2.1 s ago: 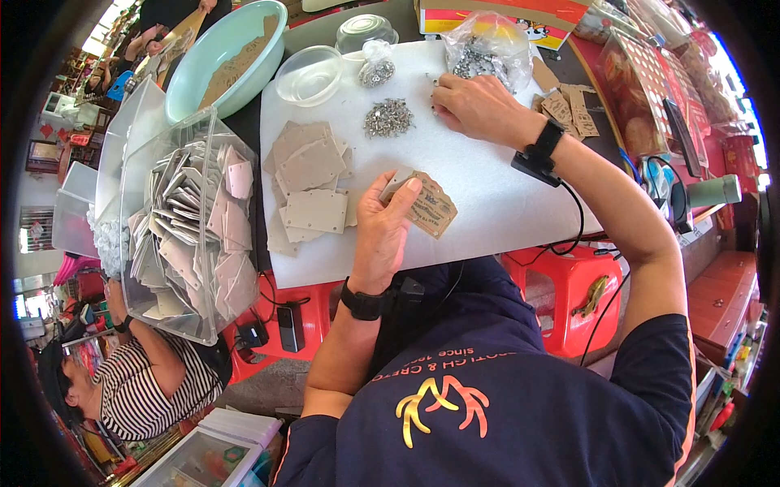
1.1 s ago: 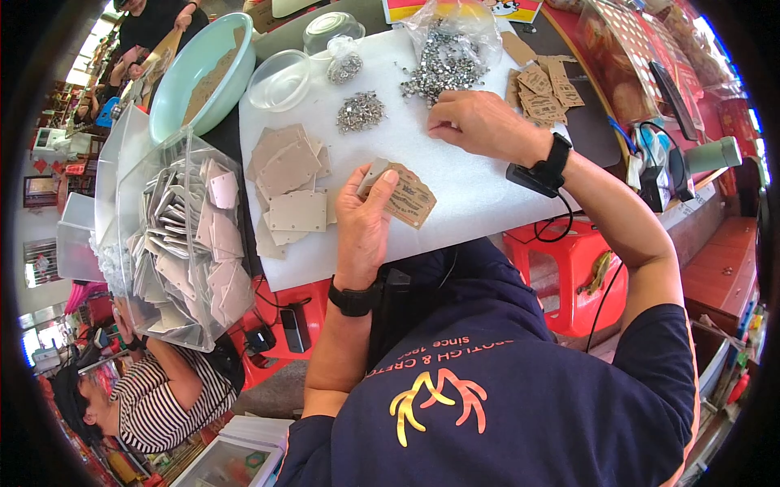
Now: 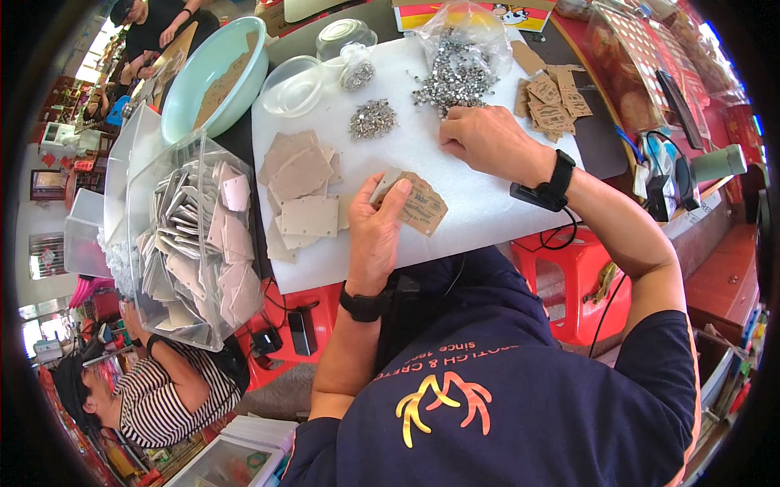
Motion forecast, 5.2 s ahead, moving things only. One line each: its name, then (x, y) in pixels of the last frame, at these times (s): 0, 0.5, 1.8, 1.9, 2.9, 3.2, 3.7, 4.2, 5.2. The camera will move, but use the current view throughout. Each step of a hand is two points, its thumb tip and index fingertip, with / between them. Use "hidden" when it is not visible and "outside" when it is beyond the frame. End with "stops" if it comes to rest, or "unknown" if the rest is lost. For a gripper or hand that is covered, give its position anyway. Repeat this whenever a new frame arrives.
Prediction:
brown printed cardboard tag with backing: (414, 201) (420, 203) (412, 211) (412, 210) (424, 198) (421, 193) (420, 191) (423, 197) (602, 165)
small silver rivet: hidden (445, 143) hidden hidden (439, 177) (433, 173) hidden hidden hidden
left hand: (402, 183)/(403, 170) (409, 182)/(407, 172) (407, 194)/(404, 184) (407, 194)/(404, 183) (427, 182)/(422, 172) (429, 181)/(423, 172) (427, 182)/(426, 175) (432, 188)/(423, 182) (447, 207)/(439, 185)
right hand: (452, 145)/(454, 142) (451, 145)/(450, 153) (472, 168)/(476, 163) (472, 168)/(476, 163) (448, 182)/(444, 182) (443, 181)/(443, 176) (441, 177)/(438, 164) (446, 187)/(444, 175) (608, 146)/(610, 153)

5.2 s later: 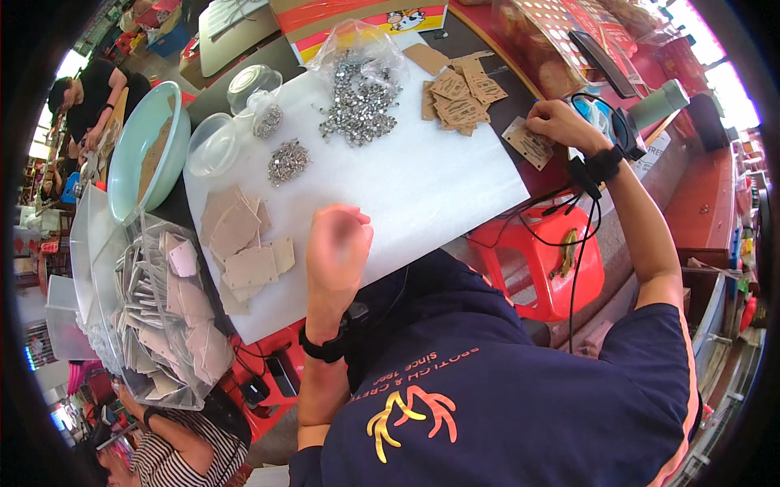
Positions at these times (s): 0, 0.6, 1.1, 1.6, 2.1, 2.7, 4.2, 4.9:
brown printed cardboard tag with backing: (528, 142) (523, 144) (521, 144) (528, 136) (360, 212) (299, 245) (319, 247) (317, 246)
small silver rivet: hidden hidden hidden hidden (340, 185) (276, 225) (306, 227) (305, 225)
left hand: (368, 232)/(357, 211) (359, 230)/(351, 214) (357, 229)/(352, 215) (357, 227)/(355, 215) (359, 222)/(366, 197) (294, 242)/(296, 227) (321, 245)/(322, 230) (319, 244)/(321, 230)
right hand: (530, 122)/(534, 128) (528, 124)/(534, 124) (541, 115)/(547, 125) (549, 143)/(551, 159) (389, 213)/(399, 223) (321, 240)/(338, 245) (318, 155)/(323, 149) (332, 152)/(340, 146)

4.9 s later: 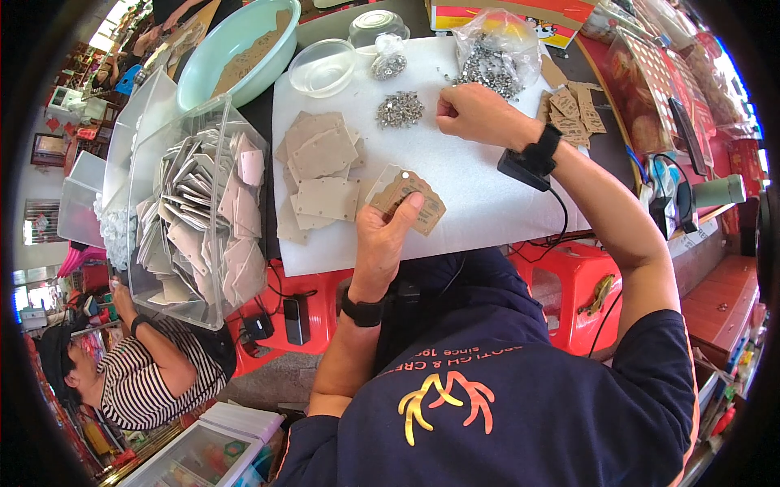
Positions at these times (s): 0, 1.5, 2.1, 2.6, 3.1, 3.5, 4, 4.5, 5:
brown printed cardboard tag with backing: (406, 200) (404, 196) (406, 198) (405, 197) (405, 198) (408, 195) (414, 190) (423, 194) (425, 202)
small silver rivet: (406, 174) (401, 171) (404, 172) (402, 172) (401, 173) (405, 170) (414, 165) (425, 165) (428, 173)
left hand: (415, 198)/(419, 185) (412, 193)/(415, 177) (414, 196)/(418, 180) (413, 195)/(416, 180) (412, 195)/(415, 179) (416, 192)/(419, 177) (426, 188)/(427, 171) (439, 192)/(441, 174) (441, 203)/(441, 180)
right hand: (445, 118)/(452, 116) (456, 140)/(463, 137) (456, 139)/(461, 138) (461, 144)/(467, 140) (456, 145)/(467, 141) (456, 145)/(464, 142) (507, 96)/(499, 102) (467, 182)/(463, 186) (465, 193)/(460, 201)

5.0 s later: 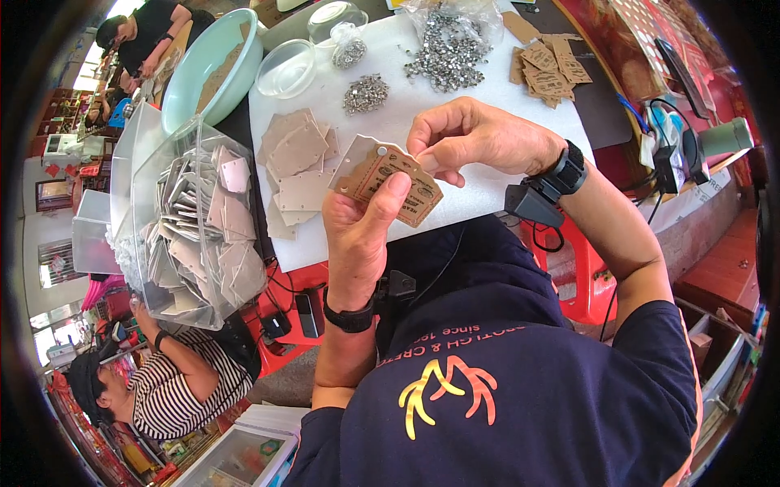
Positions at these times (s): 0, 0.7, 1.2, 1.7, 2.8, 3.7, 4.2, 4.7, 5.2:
brown printed cardboard tag with backing: (390, 180) (388, 182) (382, 181) (380, 177) (387, 169) (388, 170) (384, 168) (377, 161) (380, 158)
small silver rivet: (381, 151) (382, 154) (376, 154) (377, 152) (378, 142) (380, 144) (371, 141) (364, 134) (377, 131)
small silver rivet: hidden hidden hidden hidden hidden hidden (417, 119) (411, 143) (404, 141)
left hand: (398, 179)/(397, 156) (397, 182)/(398, 159) (393, 183)/(388, 158) (393, 174)/(393, 155) (396, 161)/(399, 148) (394, 163)/(397, 150) (387, 159)/(389, 144) (381, 153)/(381, 137) (394, 149)/(397, 136)
right hand: (424, 164)/(423, 174) (422, 166)/(419, 174) (418, 166)/(409, 170) (415, 173)/(410, 168) (440, 102)/(446, 103) (423, 79)/(423, 74) (424, 113)/(425, 125) (417, 142)/(417, 149) (412, 145)/(414, 141)

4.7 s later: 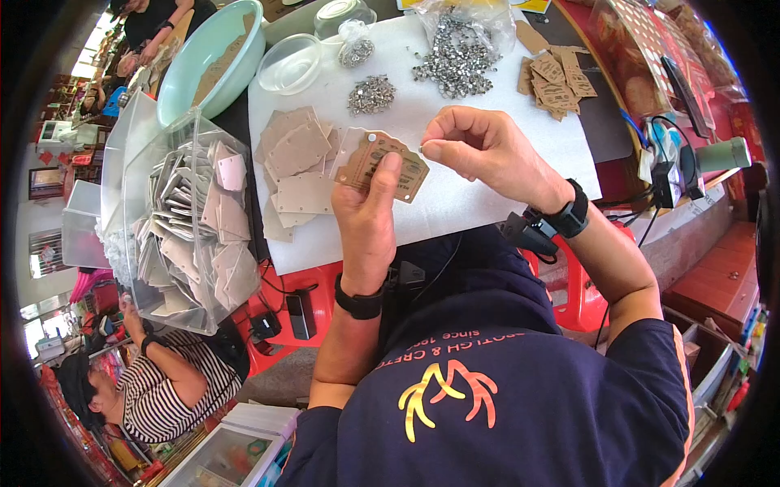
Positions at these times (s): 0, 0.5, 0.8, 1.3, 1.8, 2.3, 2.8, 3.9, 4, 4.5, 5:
brown printed cardboard tag with backing: (381, 166) (386, 163) (385, 168) (395, 175) (461, 170) (607, 141) (603, 143) (604, 142) (601, 139) (603, 139) (507, 136)
small silver rivet: (372, 138) (386, 136) (385, 142) (399, 151) (457, 138) hidden hidden hidden hidden hidden (490, 103)
small silver rivet: (420, 150) (413, 148) hidden hidden hidden hidden hidden hidden hidden hidden (523, 116)
left hand: (388, 158)/(389, 142) (403, 155)/(406, 141) (402, 158)/(403, 143) (417, 170)/(415, 153) (427, 179)/(418, 159) (421, 177)/(418, 165) stops
right hand: (427, 150)/(425, 156) (421, 152)/(422, 148) (420, 154)/(417, 148) (431, 165)/(431, 159) (493, 155)/(485, 157) (619, 135)/(619, 144) (615, 137)/(621, 144) (619, 167)/(613, 174) (622, 166)/(615, 170) (619, 159)/(615, 165) (550, 166)/(539, 171)

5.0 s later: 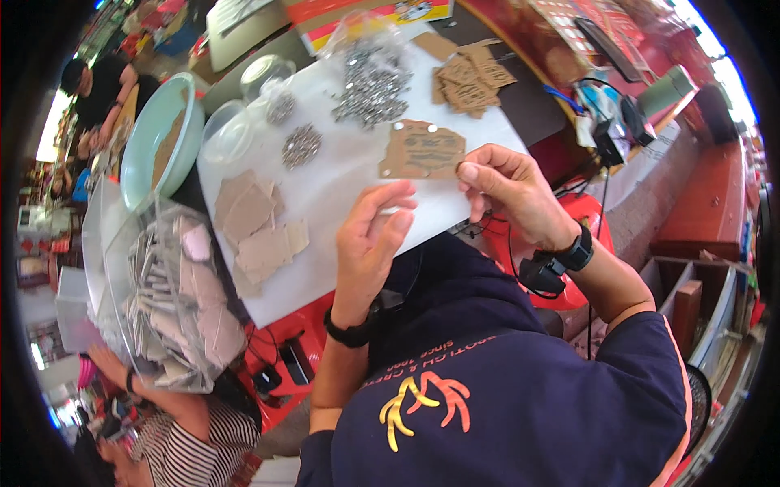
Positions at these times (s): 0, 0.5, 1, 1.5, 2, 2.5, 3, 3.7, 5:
brown printed cardboard tag with backing: (423, 151) (312, 211) (308, 231) (312, 232) (309, 231) (307, 232) (304, 234) (306, 233) (299, 206)
small silver rivet: (399, 125) (281, 201) (283, 222) (293, 220) (288, 220) (282, 222) (280, 223) (279, 222) (269, 194)
small silver rivet: (433, 128) (311, 192) (309, 214) (317, 215) (313, 213) (307, 214) (305, 215) (306, 214) (297, 188)
left hand: (399, 207)/(406, 190) (331, 217)/(332, 203) (325, 233)/(320, 221) (331, 233)/(327, 223) (330, 232)/(319, 215) (326, 232)/(315, 217) (323, 231)/(314, 217) (323, 233)/(309, 215) (317, 210)/(319, 197)
right hand: (470, 166)/(463, 174) (353, 214)/(353, 220) (328, 152)/(331, 151) (317, 154)/(323, 148) (326, 154)/(333, 147) (339, 148)/(339, 144) (319, 154)/(321, 149) (342, 144)/(342, 141) (379, 177)/(382, 168)

